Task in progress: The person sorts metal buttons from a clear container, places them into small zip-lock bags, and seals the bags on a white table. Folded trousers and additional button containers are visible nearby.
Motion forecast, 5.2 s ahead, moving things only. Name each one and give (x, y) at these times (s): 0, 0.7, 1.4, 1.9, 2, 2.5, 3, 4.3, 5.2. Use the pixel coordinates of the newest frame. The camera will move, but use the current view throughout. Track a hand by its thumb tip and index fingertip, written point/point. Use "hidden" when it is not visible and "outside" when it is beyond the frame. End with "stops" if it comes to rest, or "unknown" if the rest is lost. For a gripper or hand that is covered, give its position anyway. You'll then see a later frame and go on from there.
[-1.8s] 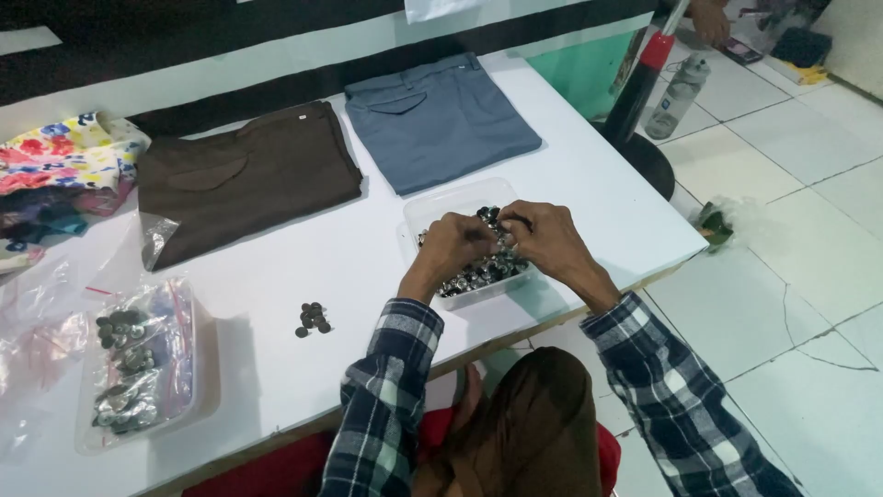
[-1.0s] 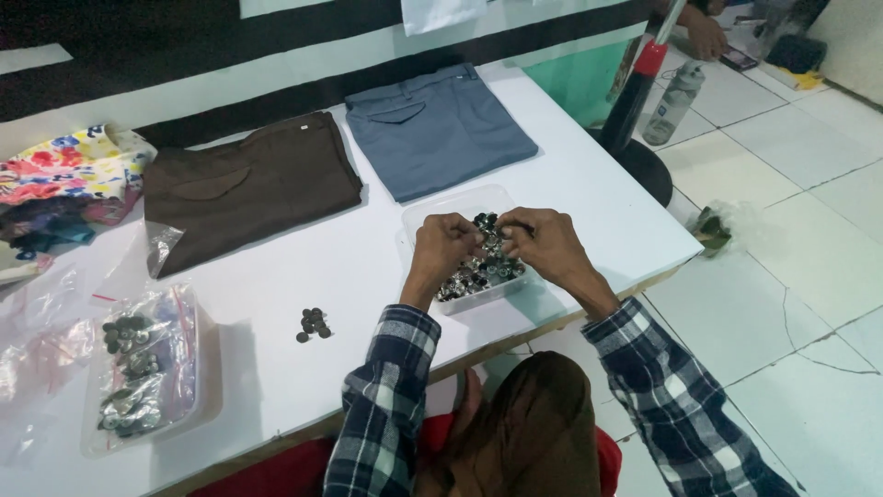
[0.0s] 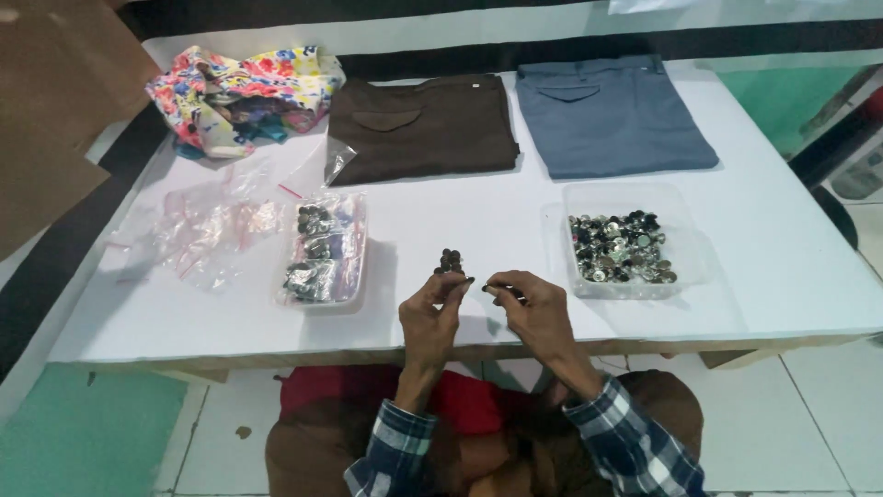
small clear zip-lock bag: hidden hidden hidden hidden hidden hidden hidden (180, 299) (194, 320)
dark metal button: (469, 280) (439, 283) hidden hidden hidden hidden hidden hidden hidden
dark metal button: (486, 287) (451, 283) hidden hidden hidden hidden hidden hidden hidden
left hand: (467, 285)/(468, 279) (433, 289)/(425, 268) (436, 281)/(435, 263) (439, 279)/(435, 261) (439, 279)/(435, 261) (438, 277)/(433, 261) (436, 278)/(431, 262) (212, 324)/(196, 306) (213, 324)/(208, 328)
right hand: (493, 292)/(486, 279) (459, 290)/(468, 265) (453, 283)/(462, 257) (449, 282)/(459, 251) (450, 283)/(458, 251) (450, 281)/(458, 251) (448, 281)/(458, 250) (249, 362)/(222, 346) (232, 325)/(229, 322)

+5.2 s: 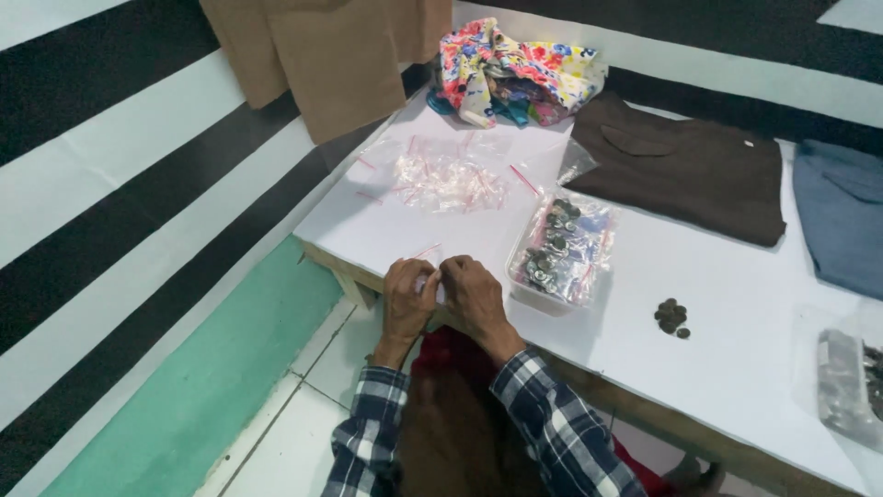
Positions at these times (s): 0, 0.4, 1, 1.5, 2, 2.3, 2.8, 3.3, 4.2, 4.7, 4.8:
small clear zip-lock bag: (432, 262) (572, 358) (771, 388) (776, 353) (771, 329) (781, 317) (780, 333) (833, 344) (788, 351) (698, 333) (695, 334)
left hand: (442, 272)/(435, 274) (547, 374)/(542, 341) (727, 383)/(721, 373) (749, 366)/(748, 356) (735, 339)/(741, 334) (746, 323)/(751, 320) (734, 317)/(744, 312) (783, 359)/(835, 331) (752, 359)/(757, 350) (669, 323)/(668, 321) (665, 327)/(668, 326)
right hand: (445, 278)/(443, 274) (607, 360)/(600, 351) (799, 380)/(777, 382) (746, 358)/(757, 342) (771, 358)/(789, 335) (776, 343)/(760, 320) (778, 352)/(765, 334) (817, 366)/(807, 357) (785, 375)/(763, 349) (714, 350)/(706, 331) (703, 348)/(691, 327)

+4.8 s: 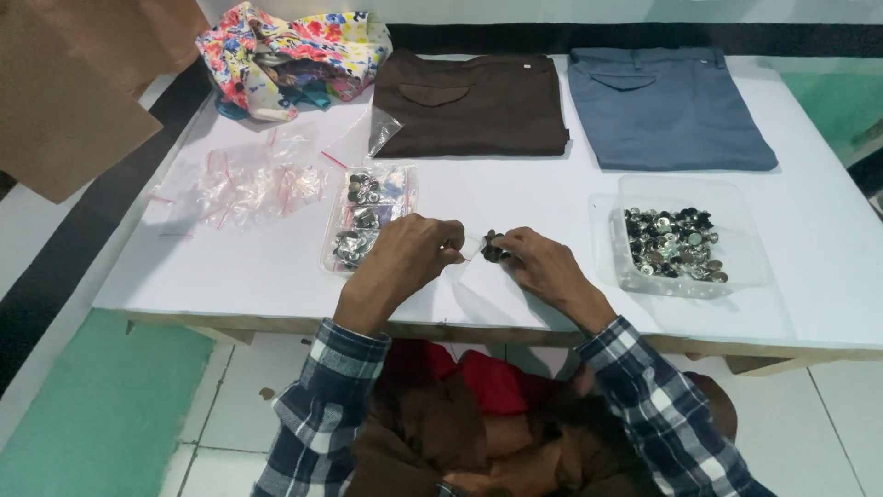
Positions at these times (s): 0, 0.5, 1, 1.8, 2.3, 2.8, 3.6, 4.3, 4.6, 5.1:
right hand: (508, 261)/(496, 246) (511, 263)/(499, 244) (505, 263)/(497, 255) (522, 255)/(519, 243) (500, 244)/(495, 226) (499, 248)/(492, 237) (485, 259)/(482, 252) (485, 244)/(477, 230) (509, 231)/(500, 215) (509, 249)/(502, 233)

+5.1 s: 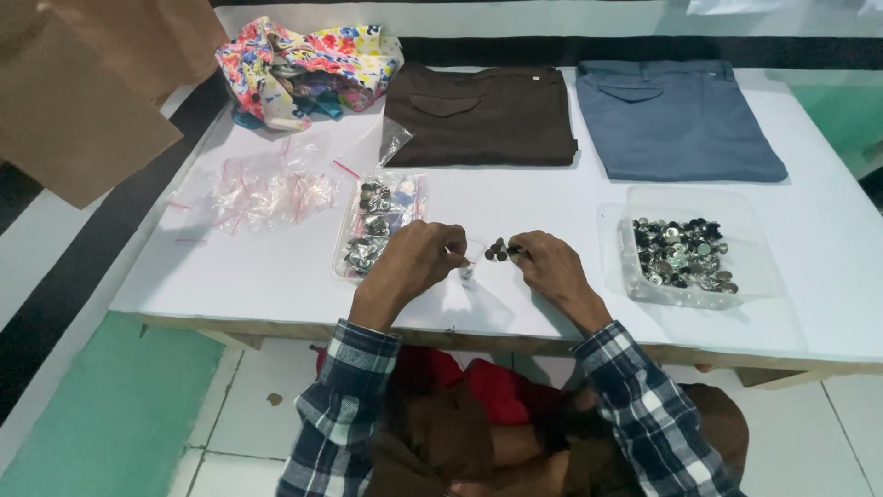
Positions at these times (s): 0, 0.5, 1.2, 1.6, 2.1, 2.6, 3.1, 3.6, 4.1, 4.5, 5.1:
small clear zip-lock bag: (470, 261) (477, 261) (472, 262) (471, 261) (480, 264) (475, 264) (470, 263) (475, 266) (488, 267) (495, 272) (502, 277)
small bunch of dark metal buttons: (499, 250) (497, 251) (497, 251) (496, 253) (477, 272) (472, 273) (467, 273) (473, 275) (488, 275) (493, 284) (502, 287)
left hand: (458, 263)/(461, 260) (466, 262)/(468, 259) (462, 262)/(464, 256) (457, 261)/(459, 258) (469, 262)/(473, 259) (463, 264)/(466, 260) (459, 263)/(462, 259) (467, 265)/(468, 262) (484, 270)/(485, 251) (510, 271)/(501, 244) (508, 274)/(499, 255)
right hand: (518, 257)/(511, 240) (525, 256)/(522, 241) (508, 241)/(502, 224) (510, 260)/(505, 248) (513, 244)/(506, 232) (497, 239)/(487, 227) (504, 260)/(493, 250) (487, 251)/(477, 233) (501, 268)/(494, 255) (522, 272)/(509, 252) (509, 261)/(505, 253)

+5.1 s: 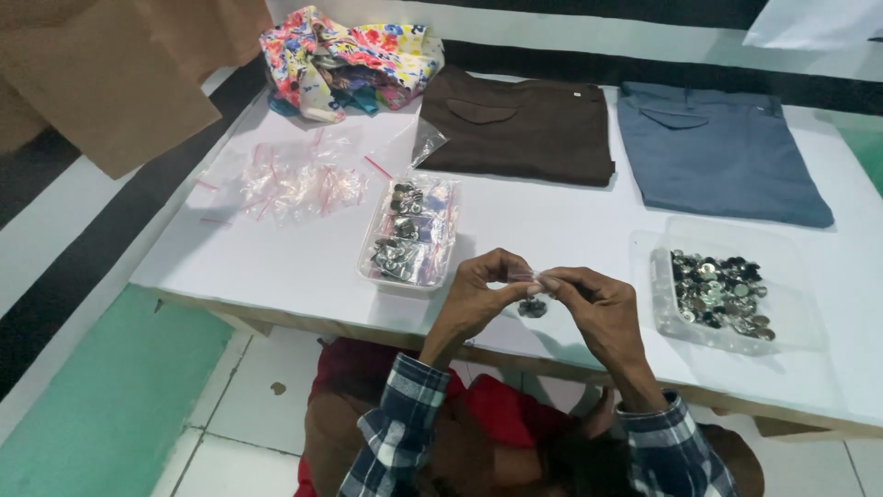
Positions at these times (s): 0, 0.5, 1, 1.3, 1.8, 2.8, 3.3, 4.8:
small clear zip-lock bag: (533, 295) (527, 298) (512, 268) (429, 232) (416, 230) stops
small bunch of dark metal buttons: (533, 306) (526, 309) (492, 286) (404, 237) (398, 234) hidden hidden hidden
left hand: (540, 293)/(532, 272) (535, 293)/(530, 277) (494, 282)/(487, 254) (413, 227)/(401, 194) (395, 219)/(399, 195) (398, 199)/(403, 183) (408, 217)/(409, 187) (406, 213)/(406, 187)
right hand: (543, 280)/(539, 271) (539, 280)/(535, 276) (540, 261)/(538, 256) (455, 239)/(467, 231) (421, 236)/(422, 207) (411, 248)/(426, 213) (410, 245)/(428, 213) (421, 243)/(432, 209)

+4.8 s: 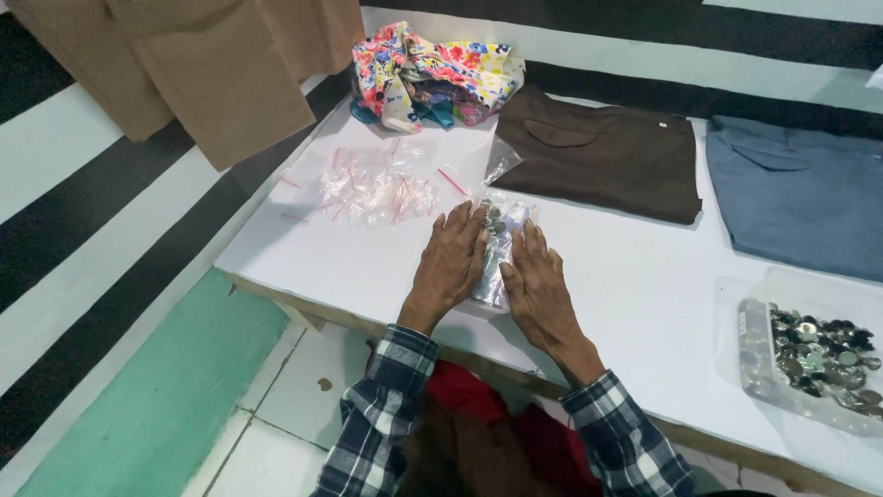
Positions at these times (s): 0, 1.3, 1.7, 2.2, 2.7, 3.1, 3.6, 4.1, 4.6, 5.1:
left hand: (487, 235)/(488, 209) (485, 218)/(479, 188) (669, 286)/(683, 272) (772, 347)/(778, 339) (812, 340)/(829, 328) (802, 363)/(822, 337) (805, 347)/(810, 341) (818, 343)/(829, 333) (790, 349)/(814, 335) (783, 354)/(813, 339)
right hand: (500, 267)/(511, 233) (547, 273)/(552, 233) (795, 300)/(787, 284) (828, 359)/(808, 344) (875, 361)/(858, 335) (860, 356)/(848, 346) outside/(872, 318) (881, 338)/(858, 317) (854, 361)/(832, 352) (851, 390)/(827, 372)

